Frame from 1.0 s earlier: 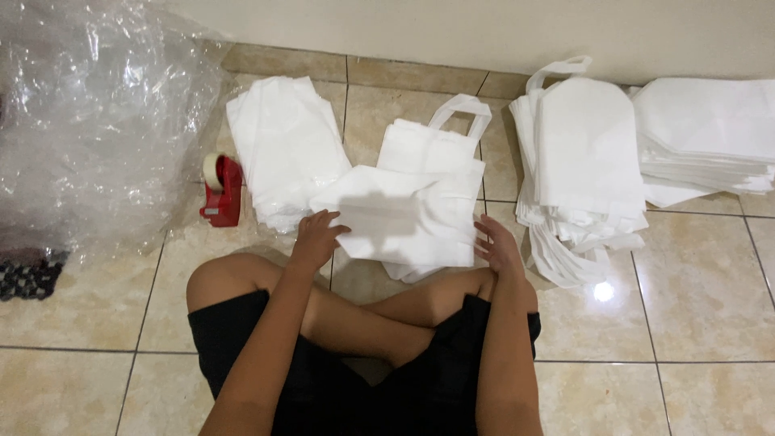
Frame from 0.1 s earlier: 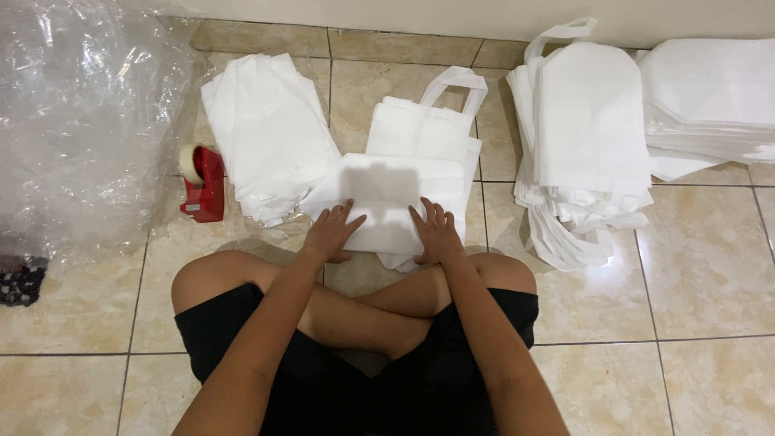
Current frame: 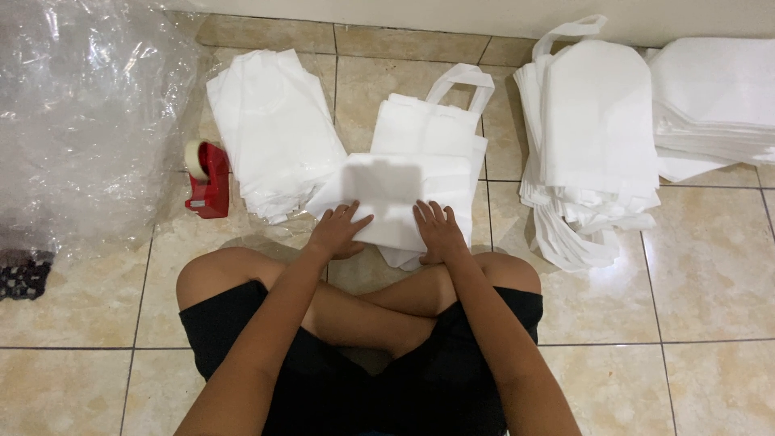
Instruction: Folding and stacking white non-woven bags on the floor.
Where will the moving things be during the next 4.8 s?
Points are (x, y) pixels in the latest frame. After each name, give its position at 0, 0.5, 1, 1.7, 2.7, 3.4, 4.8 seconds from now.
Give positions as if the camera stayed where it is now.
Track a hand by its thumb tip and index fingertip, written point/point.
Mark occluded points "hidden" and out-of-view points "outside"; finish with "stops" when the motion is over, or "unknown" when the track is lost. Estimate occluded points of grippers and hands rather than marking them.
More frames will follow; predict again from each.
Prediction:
white non-woven bag: (395, 202) (390, 209) (390, 205) (394, 215) (394, 218) (393, 228) (408, 185)
left hand: (360, 247)/(371, 215) (356, 204)/(347, 210) (346, 206)/(336, 188) (354, 217)/(352, 199) (383, 224)/(377, 198) (373, 216)/(361, 212) (395, 222)/(394, 226)
right hand: (422, 261)/(414, 211) (425, 232)/(419, 214) (438, 207)/(445, 184) (436, 214)/(449, 196) (411, 215)/(428, 191) (417, 223)/(433, 196) (406, 206)/(423, 195)

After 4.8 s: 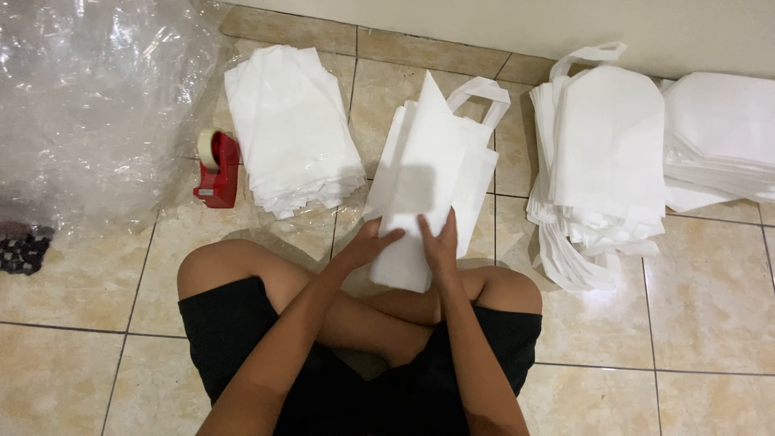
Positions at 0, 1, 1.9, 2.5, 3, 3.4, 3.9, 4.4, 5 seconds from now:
white non-woven bag: (420, 191) (369, 205) (361, 185) (365, 184) (375, 183) (397, 194) (389, 234) (390, 204) (406, 227)
left hand: (405, 227)/(403, 231) (297, 171)/(299, 169) (372, 196)/(366, 188) (370, 191)/(368, 189) (378, 198)/(372, 191) (393, 214)/(385, 195) (374, 217)/(386, 204) (382, 216)/(364, 185) (387, 234)/(392, 217)
right hand: (417, 212)/(434, 203) (424, 236)/(427, 227) (409, 225)/(416, 221) (402, 230)/(402, 225) (401, 232)/(402, 222) (435, 213)/(419, 207) (430, 225)/(423, 216) (438, 216)/(439, 208) (413, 232)/(422, 216)

